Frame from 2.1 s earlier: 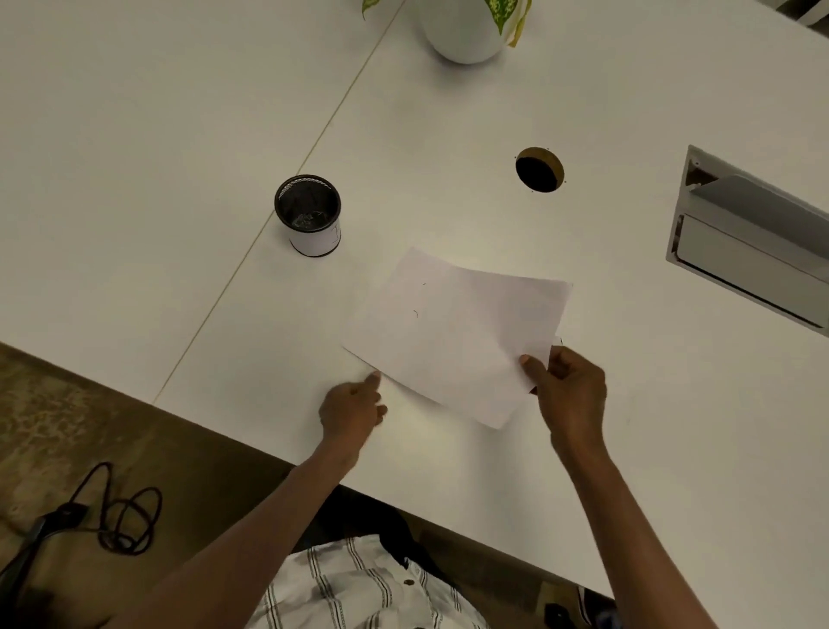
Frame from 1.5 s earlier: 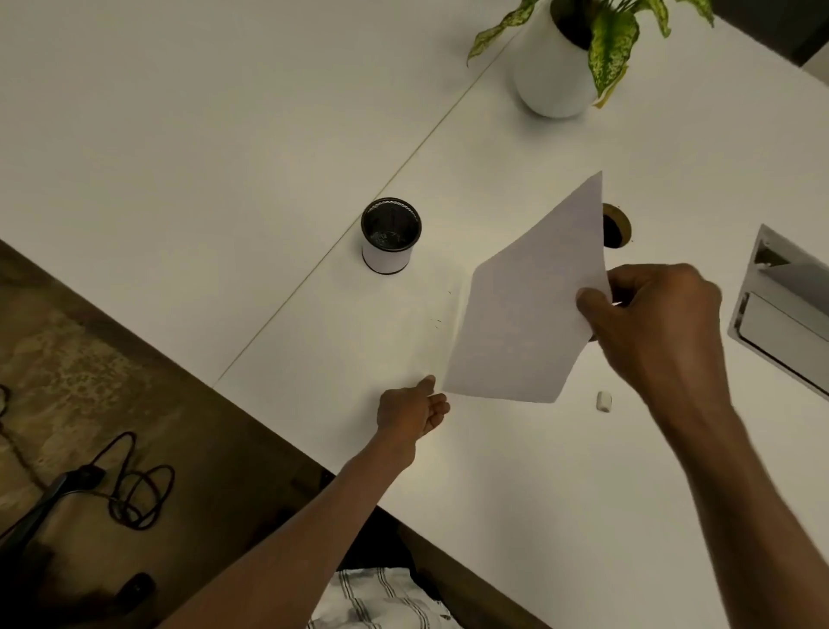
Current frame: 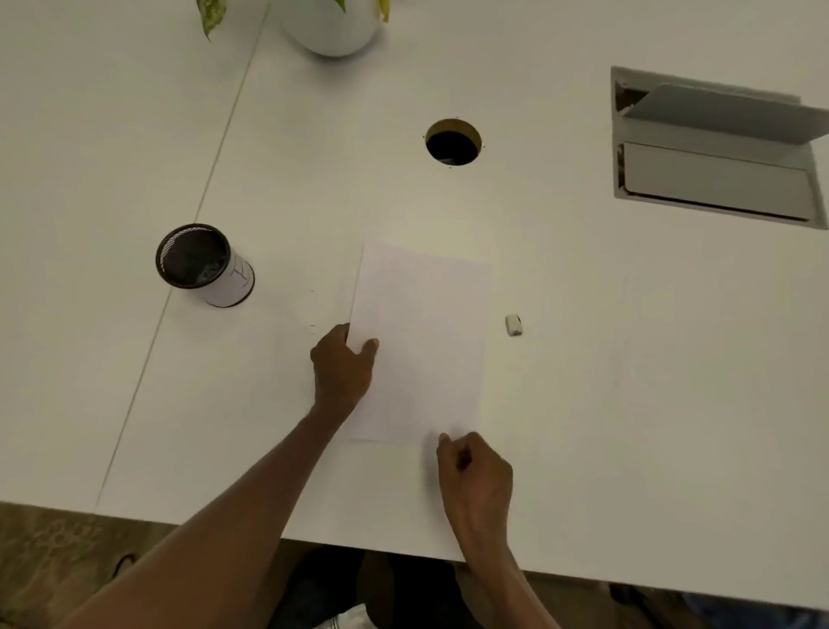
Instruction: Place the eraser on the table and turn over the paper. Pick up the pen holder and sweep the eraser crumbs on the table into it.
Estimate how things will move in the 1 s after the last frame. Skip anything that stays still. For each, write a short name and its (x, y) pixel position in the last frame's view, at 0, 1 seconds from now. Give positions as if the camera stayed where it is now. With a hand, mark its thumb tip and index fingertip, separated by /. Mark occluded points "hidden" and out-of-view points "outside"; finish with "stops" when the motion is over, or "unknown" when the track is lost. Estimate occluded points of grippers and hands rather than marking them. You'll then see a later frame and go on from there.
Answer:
left hand: (372, 341)/(354, 343) (244, 303)/(134, 294)
right hand: (444, 435)/(442, 459) (317, 314)/(334, 274)

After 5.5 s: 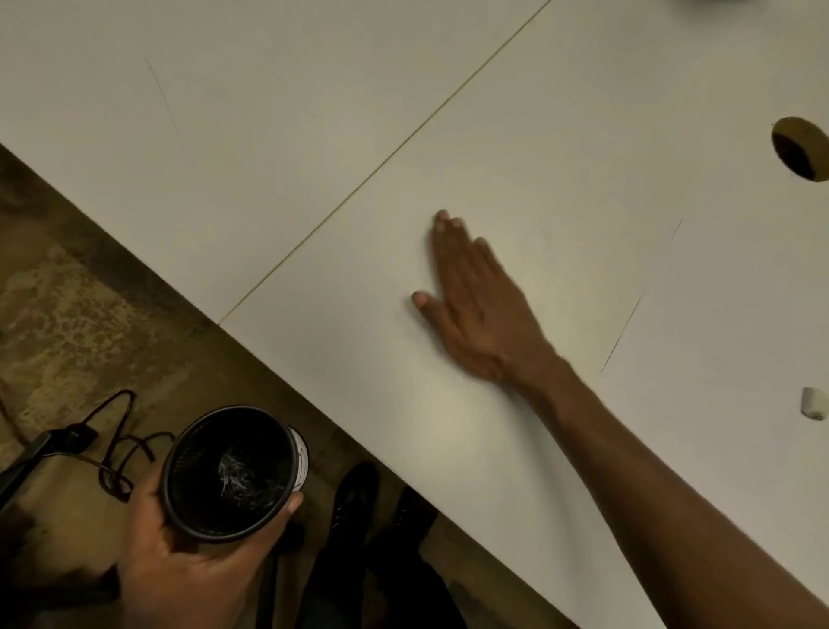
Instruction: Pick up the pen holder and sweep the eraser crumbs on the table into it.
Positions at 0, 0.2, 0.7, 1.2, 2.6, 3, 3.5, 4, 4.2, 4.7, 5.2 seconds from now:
black pen holder with white label: (234, 473) (261, 477) (286, 458) (278, 454) (317, 469) (317, 445) (323, 448) (305, 451) (309, 451) (328, 448) (293, 441)
tiny dark eraser crumbs: hidden hidden (434, 359) (400, 368) (369, 391) hidden hidden hidden hidden hidden hidden
left hand: (311, 511)/(220, 438) (343, 524)/(247, 445) (326, 510)/(260, 428) (328, 507)/(253, 428) (350, 522)/(291, 429) (354, 487)/(302, 401) (360, 489)/(306, 406) (348, 487)/(299, 408) (346, 490)/(299, 410) (364, 496)/(308, 413) (334, 475)/(291, 399)
right hand: (418, 300)/(438, 236) (407, 319)/(418, 249) (435, 342)/(455, 270) (415, 355)/(462, 287) (380, 458)/(398, 364) (351, 488)/(361, 387) (338, 507)/(344, 401) (319, 533)/(306, 433) (334, 493)/(308, 443) (412, 454)/(466, 385) (282, 478)/(316, 384)

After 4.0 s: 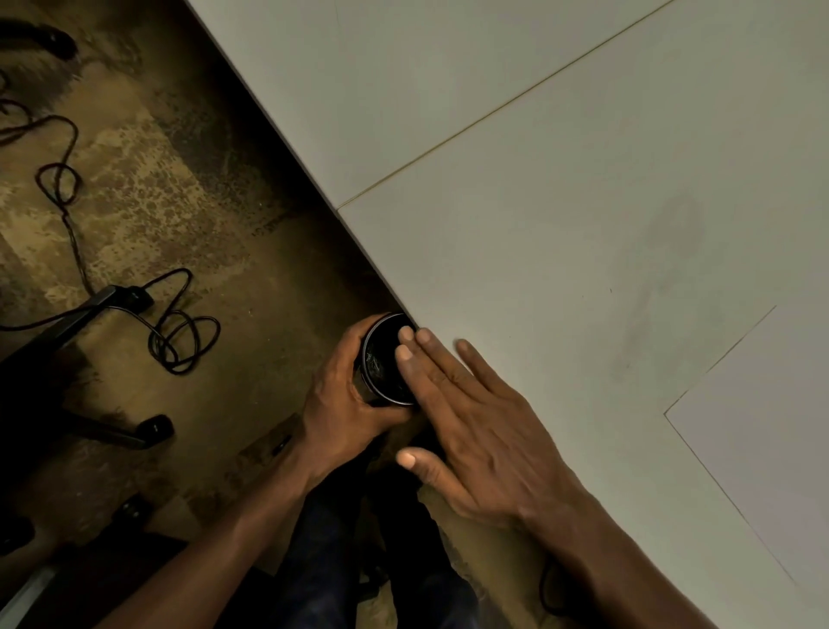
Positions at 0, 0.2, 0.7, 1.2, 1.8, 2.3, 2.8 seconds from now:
black pen holder with white label: (389, 361) (391, 362) (402, 366) (381, 348) (365, 330) (343, 385) (688, 288)
left hand: (423, 406)/(392, 318) (418, 409)/(389, 321) (425, 421)/(391, 328) (414, 391)/(385, 307) (399, 376)/(358, 288) (368, 373)/(344, 338) (793, 390)/(689, 186)
right hand: (400, 437)/(406, 341) (413, 407)/(400, 352) (506, 392)/(572, 342) (377, 376)/(425, 297) (368, 295)/(408, 212) (332, 375)/(321, 312) outside

